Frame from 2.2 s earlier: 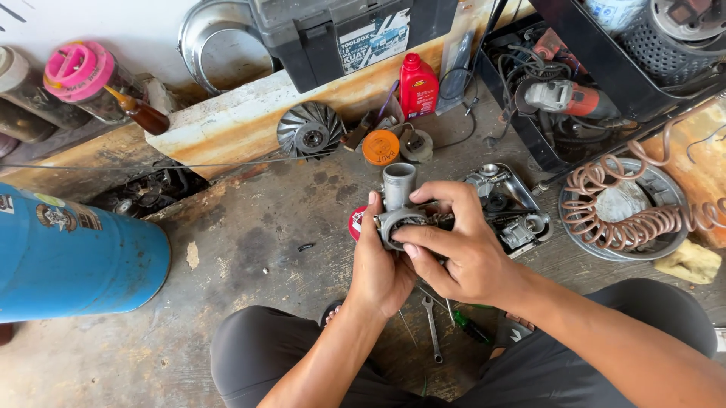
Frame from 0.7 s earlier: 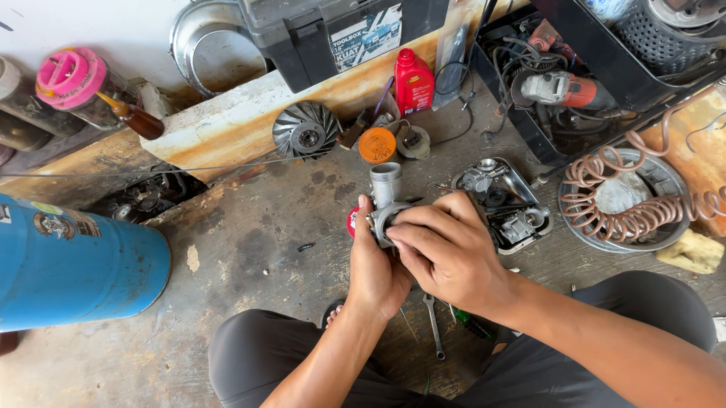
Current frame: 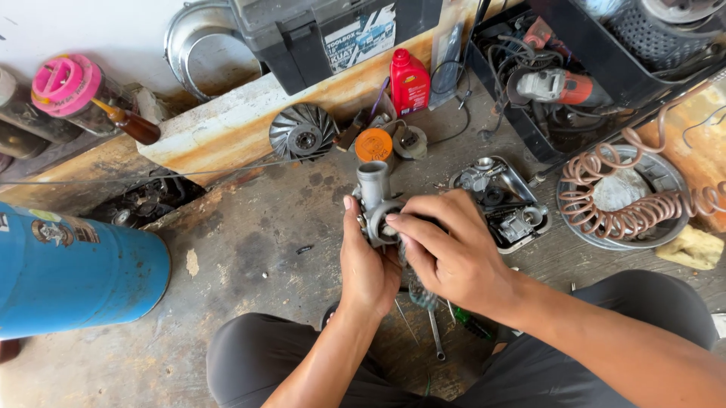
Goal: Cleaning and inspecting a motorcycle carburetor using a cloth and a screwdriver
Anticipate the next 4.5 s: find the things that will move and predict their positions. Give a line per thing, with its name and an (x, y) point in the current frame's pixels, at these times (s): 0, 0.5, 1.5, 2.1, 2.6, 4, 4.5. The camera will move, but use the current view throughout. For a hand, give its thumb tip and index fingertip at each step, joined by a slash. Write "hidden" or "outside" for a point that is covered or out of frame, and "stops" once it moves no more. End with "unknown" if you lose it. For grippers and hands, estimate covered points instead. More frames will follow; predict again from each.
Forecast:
grey metal carburetor: (378, 206) (380, 206) (379, 210) (379, 209) (377, 212) (404, 222) (402, 215)
dirty grey cloth: (417, 283) (410, 265) (424, 294) (423, 295) (439, 276) (445, 289) (441, 290)
left hand: (339, 203)/(390, 203) (345, 203)/(397, 199) (344, 206)/(398, 210) (348, 208)/(397, 211) (345, 195)/(399, 194) (364, 203)/(400, 184) (374, 202)/(374, 188)
right hand: (407, 229)/(381, 221) (408, 238)/(397, 232) (395, 240)/(379, 237) (402, 236)/(374, 235) (466, 228)/(439, 222) (444, 267)/(443, 261) (439, 255)/(426, 260)

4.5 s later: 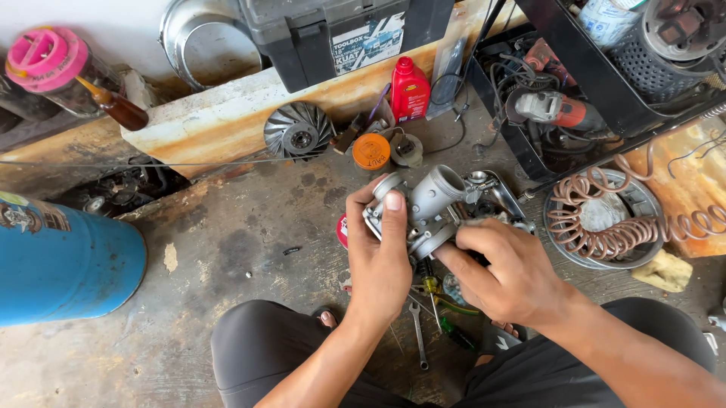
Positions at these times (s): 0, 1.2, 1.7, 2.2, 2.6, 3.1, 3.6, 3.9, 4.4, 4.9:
grey metal carburetor: (417, 212) (431, 226) (429, 218) (424, 219) (420, 215) (413, 205) (398, 201) (400, 199) (407, 198) (423, 207)
dirty grey cloth: (456, 288) (491, 271) (460, 288) (472, 292) (475, 269) (456, 280) (478, 264) (457, 238) (440, 232) (431, 261)
left hand: (392, 197)/(389, 184) (397, 198)/(423, 190) (389, 194)/(419, 192) (385, 194)/(421, 193) (379, 190)/(427, 187) (372, 190)/(426, 183) (357, 185)/(412, 172) (360, 187)/(419, 176) (365, 189)/(419, 175) (385, 201)/(403, 186)
right hand: (456, 252)/(441, 258) (504, 267)/(505, 254) (458, 263)/(446, 260) (470, 271)/(471, 268) (473, 260)/(476, 243) (434, 248)/(447, 237) (478, 239)/(525, 227) (468, 253)/(495, 195) (438, 255)/(435, 232) (410, 264)/(428, 229)

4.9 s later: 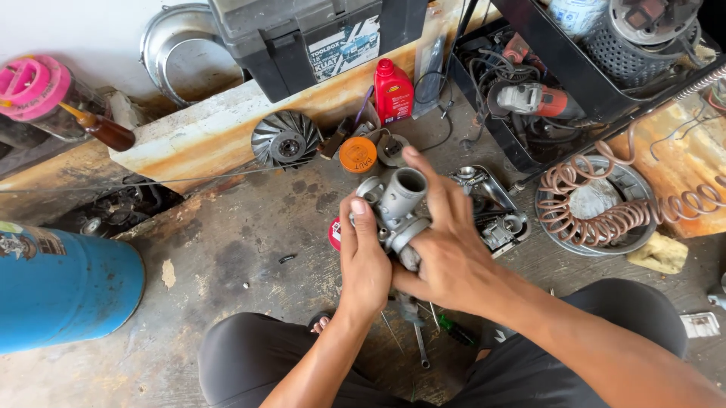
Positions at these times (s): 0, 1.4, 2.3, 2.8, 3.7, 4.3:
grey metal carburetor: (396, 210) (376, 222) (403, 238) (399, 228) (378, 218) (392, 225)
dirty grey cloth: (410, 263) (458, 263) (454, 250) (467, 243) (406, 265) (413, 271)
left hand: (357, 207)/(377, 191) (331, 198)/(386, 180) (347, 230)/(388, 191) (349, 229)/(378, 184) (346, 208)/(352, 193) (365, 203)/(374, 192)
right hand: (389, 267)/(405, 231) (463, 267)/(464, 242) (442, 249)/(444, 242) (448, 250)/(462, 227) (407, 233)/(412, 228) (417, 246)/(394, 230)

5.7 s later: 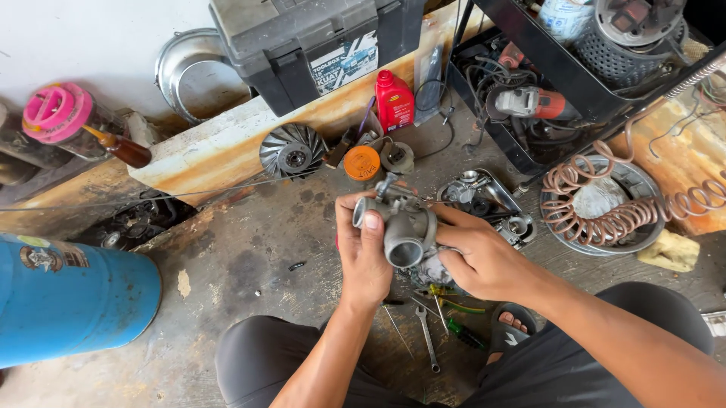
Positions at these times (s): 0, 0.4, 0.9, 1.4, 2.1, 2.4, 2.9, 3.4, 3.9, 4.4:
grey metal carburetor: (399, 224) (390, 228) (383, 226) (380, 230) (371, 233) (381, 237) (392, 236) (397, 235) stops
dirty grey cloth: (434, 266) (427, 263) (444, 245) (429, 255) (409, 269) stops
black and yellow screwdriver: (434, 291) (434, 291) (434, 291) (434, 291) (389, 266) (490, 218) (532, 226) (522, 239) (518, 235) (504, 253)
left hand: (371, 212)/(376, 198) (357, 217)/(366, 198) (350, 213)/(360, 202) (352, 215)/(358, 205) (341, 213)/(357, 201) (352, 217)/(367, 201) (368, 227)/(372, 205) (366, 230)/(377, 206) (363, 228)/(377, 202) (356, 227)/(373, 204)
right hand: (444, 243)/(421, 254) (440, 253)/(430, 247) (464, 221)/(473, 234) (437, 271)/(435, 253) (398, 284)/(400, 284) (462, 232)/(473, 219) (474, 242)/(514, 223) (466, 249)/(502, 231) (468, 241)/(493, 235) (453, 246)/(468, 246)

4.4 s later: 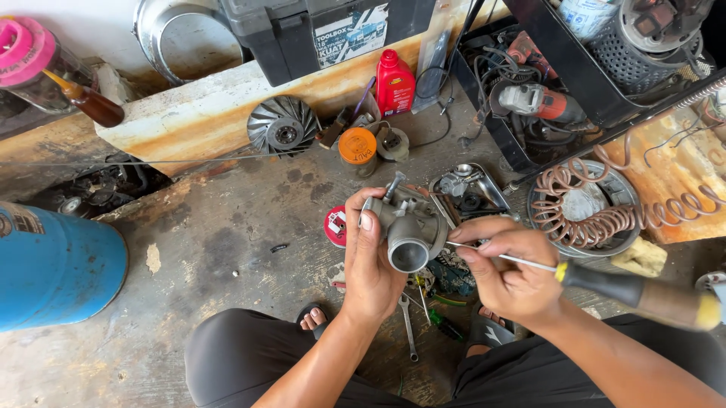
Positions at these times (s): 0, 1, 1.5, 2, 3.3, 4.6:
black and yellow screwdriver: (567, 273) (533, 322) (520, 324) (525, 329) (609, 331) (589, 345)
left hand: (364, 220)/(382, 195) (351, 223)/(368, 197) (350, 225)/(367, 200) stops
right hand: (464, 248)/(483, 250) (448, 266)/(472, 264) (442, 263)/(467, 261) (448, 269)/(472, 265) (469, 268)/(494, 259) (444, 268)/(471, 263)

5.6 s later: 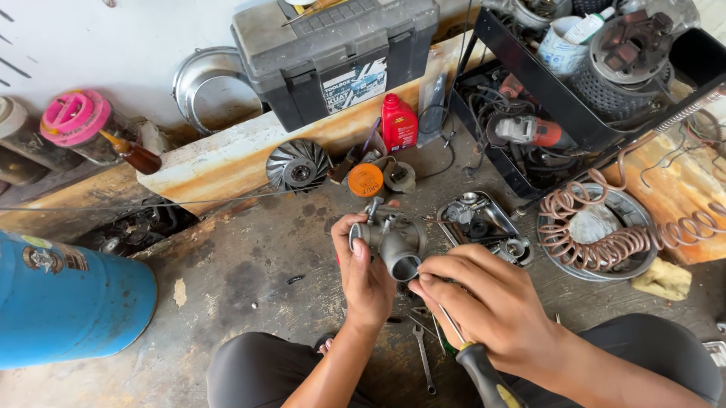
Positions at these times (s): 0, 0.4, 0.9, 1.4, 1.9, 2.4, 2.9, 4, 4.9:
grey metal carburetor: (389, 240) (393, 237) (394, 228) (400, 228) (402, 227) (404, 228) (403, 230) (406, 232) (402, 228)
black and yellow screwdriver: (472, 354) (478, 305) (477, 252) (462, 280) (468, 282) (457, 284) (460, 290) (469, 285) (471, 274)
left hand: (359, 243)/(365, 217) (364, 235)/(369, 215) (365, 215)/(371, 212) (362, 212)/(374, 213) (364, 212)/(378, 211) (368, 211)/(380, 210) (367, 210)/(377, 208) (376, 207)/(391, 209) (365, 207)/(382, 209)
right hand: (416, 287)/(424, 283) (422, 277)/(431, 264) (424, 254)/(429, 237) (432, 264)/(446, 265) (440, 264)/(450, 273) (441, 283)/(445, 267) (442, 289)/(454, 275) (451, 289)/(468, 273) (452, 276)/(476, 264)

